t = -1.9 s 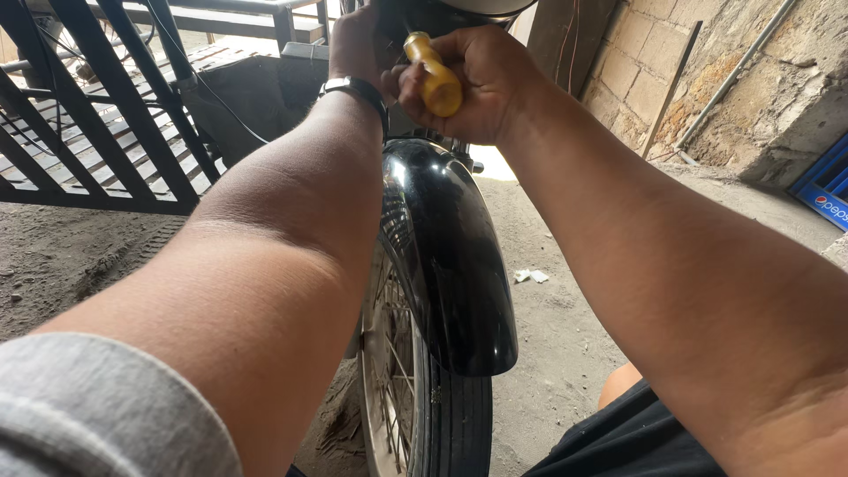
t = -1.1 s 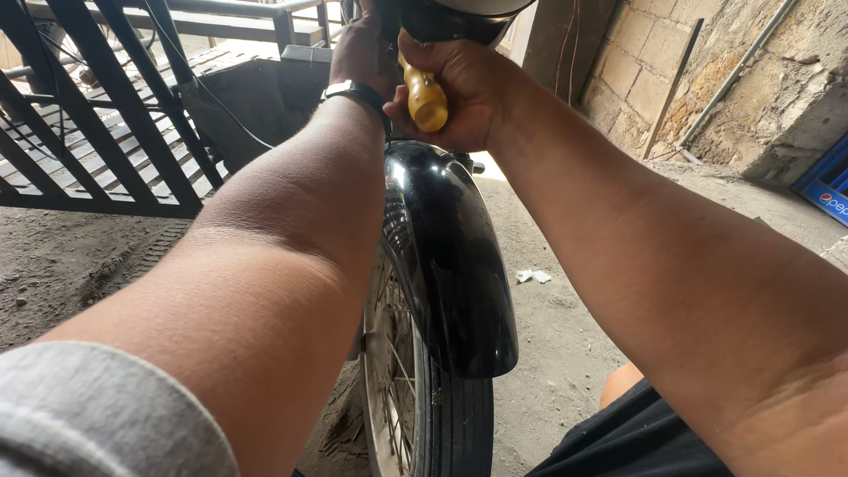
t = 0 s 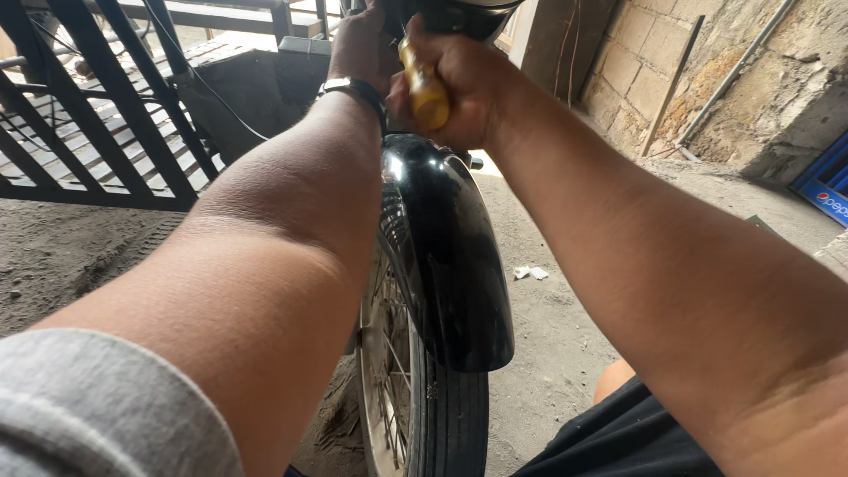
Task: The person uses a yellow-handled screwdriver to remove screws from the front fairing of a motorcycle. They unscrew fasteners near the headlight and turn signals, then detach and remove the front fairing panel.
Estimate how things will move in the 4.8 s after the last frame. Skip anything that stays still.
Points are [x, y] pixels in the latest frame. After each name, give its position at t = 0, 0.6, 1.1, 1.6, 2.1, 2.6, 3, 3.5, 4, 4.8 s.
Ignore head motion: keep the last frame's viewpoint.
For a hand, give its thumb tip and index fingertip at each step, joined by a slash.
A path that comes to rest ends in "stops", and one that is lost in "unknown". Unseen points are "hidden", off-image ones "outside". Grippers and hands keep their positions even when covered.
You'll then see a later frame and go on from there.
yellow-handled screwdriver: [417, 76] [423, 80] [419, 70] [423, 91] [436, 68] [420, 86] [427, 63] [451, 76] [431, 88] [429, 65]
left hand: outside/[393, 15] [368, 3]/[386, 8] [369, 6]/[383, 17] outside/[389, 11] [416, 19]/[414, 41] [425, 22]/[430, 34] [408, 18]/[419, 37] unknown
right hand: [417, 20]/[399, 68] [419, 25]/[401, 65] [432, 20]/[405, 68] [407, 33]/[400, 57] [441, 35]/[422, 54] [415, 42]/[401, 65] [442, 42]/[417, 56] [446, 29]/[427, 46] [426, 62]/[405, 71] [395, 38]/[387, 65]

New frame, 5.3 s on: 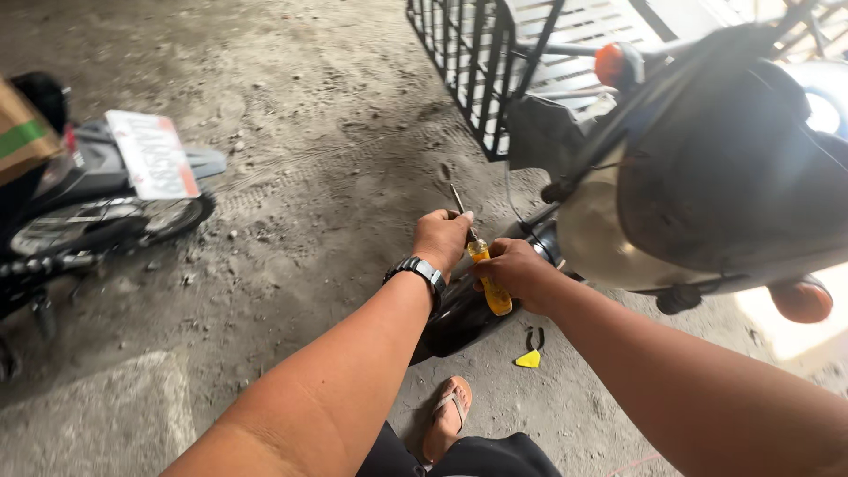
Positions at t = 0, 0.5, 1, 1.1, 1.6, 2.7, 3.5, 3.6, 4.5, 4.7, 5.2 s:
yellow-handled screwdriver: [484, 262] [396, 256] [335, 252] [329, 254] [320, 245] [299, 223] [322, 222] [326, 215] [323, 210] [347, 209] [422, 216]
left hand: [471, 213]/[472, 223] [348, 195]/[351, 198] [257, 201]/[266, 208] [254, 199]/[264, 206] [245, 181]/[249, 186] [219, 137]/[227, 139] [250, 128]/[267, 131] [247, 120]/[261, 124] [289, 129]/[295, 132] [312, 129]/[315, 131] [383, 116]/[391, 131]
right hand: [470, 271]/[474, 265] [381, 264]/[389, 259] [319, 253]/[335, 254] [311, 252]/[329, 253] [304, 241]/[323, 248] [288, 215]/[299, 231] [318, 210]/[321, 220] [319, 201]/[331, 217] [319, 195]/[321, 215] [335, 200]/[340, 212] [415, 212]/[418, 220]

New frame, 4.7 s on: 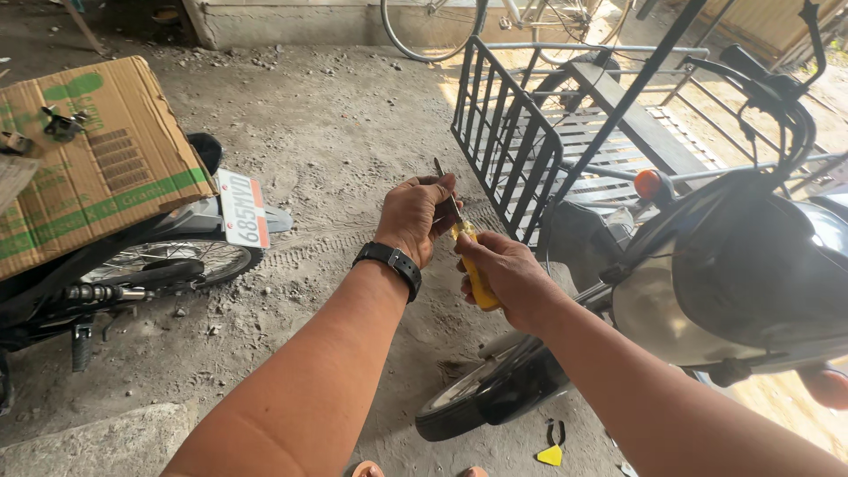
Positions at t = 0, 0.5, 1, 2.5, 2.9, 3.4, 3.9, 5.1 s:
yellow-handled screwdriver: [468, 245] [525, 259] [618, 299] [551, 366] [522, 361] [528, 351] [530, 350] [531, 345]
left hand: [448, 179]/[445, 181] [507, 176]/[508, 188] [627, 254]/[625, 255] [585, 315]/[590, 324] [557, 309]/[569, 318] [583, 306]/[589, 313] [584, 295]/[599, 312] [583, 300]/[592, 310]
right hand: [464, 236]/[456, 248] [524, 254]/[516, 263] [633, 291]/[604, 297] [545, 365]/[541, 363] [520, 359]/[521, 357] [532, 349]/[526, 348] [535, 346]/[531, 344] [538, 333]/[540, 334]

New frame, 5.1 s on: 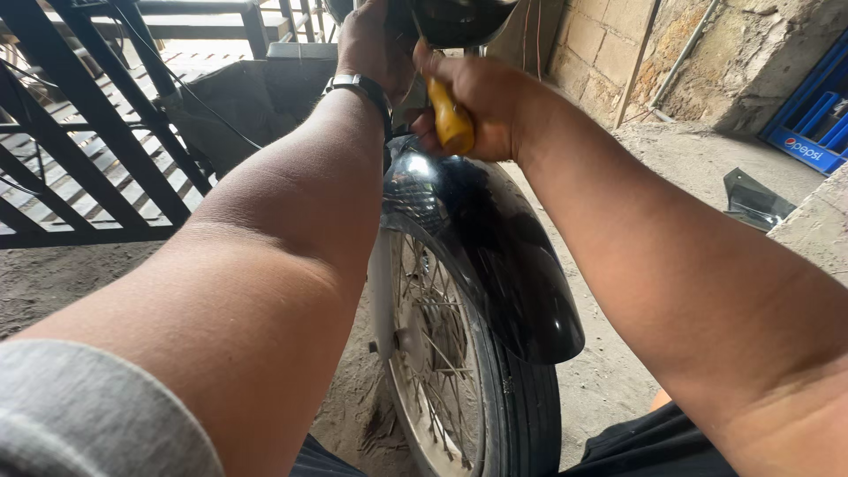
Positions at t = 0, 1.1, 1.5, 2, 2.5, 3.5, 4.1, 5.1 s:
yellow-handled screwdriver: [441, 98] [447, 65] [454, 58] [475, 62] [465, 74] [471, 62] [460, 82] [467, 61]
left hand: outside [431, 3]/[434, 12] [421, 7]/[437, 9] [449, 9]/[456, 12] [446, 31]/[447, 45] [443, 29]/[448, 43] [440, 34]/[446, 46] [434, 25]/[446, 33]
right hand: [431, 47]/[422, 80] [490, 73]/[444, 85] [504, 51]/[456, 59] [508, 41]/[466, 65] [500, 63]/[457, 85] [457, 70]/[471, 101] [471, 56]/[447, 97] [495, 34]/[451, 62]

